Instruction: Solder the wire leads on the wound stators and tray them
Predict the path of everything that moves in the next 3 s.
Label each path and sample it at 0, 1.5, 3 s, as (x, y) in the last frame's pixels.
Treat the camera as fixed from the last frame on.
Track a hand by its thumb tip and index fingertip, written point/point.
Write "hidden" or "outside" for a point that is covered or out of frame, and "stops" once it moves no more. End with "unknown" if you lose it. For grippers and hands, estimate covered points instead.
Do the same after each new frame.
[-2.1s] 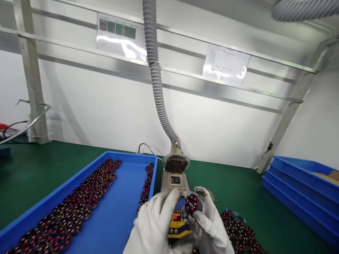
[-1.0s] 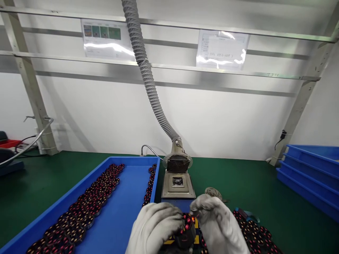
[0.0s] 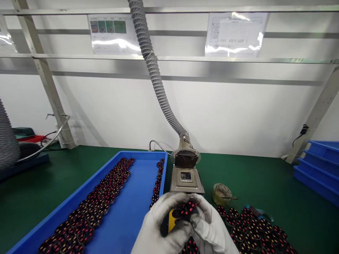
black stator with red windings: (186, 210) (193, 210) (179, 224)
left hand: (183, 214)/(184, 198) (163, 197)/(162, 196) (176, 203)/(182, 200)
right hand: (193, 216)/(188, 200) (200, 203)/(185, 202) (181, 222)/(182, 218)

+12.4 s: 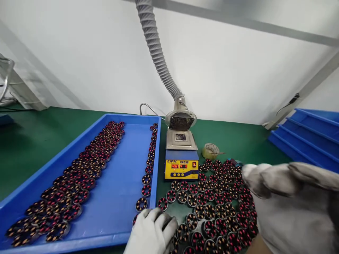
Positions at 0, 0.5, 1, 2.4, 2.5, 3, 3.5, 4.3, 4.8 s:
black stator with gold windings: hidden (179, 191) (221, 160) (205, 162) (205, 162) (199, 165) (197, 169) (204, 165) (200, 166)
left hand: (166, 232)/(174, 220) (177, 192)/(180, 189) (203, 170)/(211, 146) (178, 157)/(186, 152) (190, 175)/(198, 150) (190, 170)/(192, 151) (173, 150)/(178, 152) (206, 176)/(211, 160) (192, 167)/(196, 165)

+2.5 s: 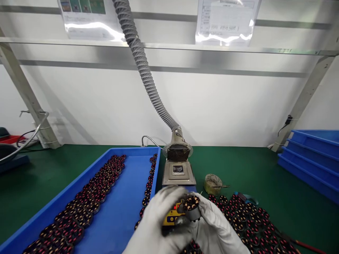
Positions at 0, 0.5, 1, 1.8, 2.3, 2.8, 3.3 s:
black stator with gold windings: (192, 207) (189, 209) (186, 214) (191, 211) (189, 211) (183, 211) (186, 217)
left hand: (182, 222)/(186, 191) (181, 215)/(179, 193) (160, 192)/(165, 195) (194, 224)/(195, 204) (180, 212)/(183, 211) (184, 203)/(186, 190) (180, 201)/(175, 194)
right hand: (201, 208)/(186, 200) (194, 204)/(185, 202) (191, 210)/(182, 200) (196, 201)/(185, 204) (195, 202)/(187, 197) (186, 221)/(187, 209) (191, 225)/(195, 216)

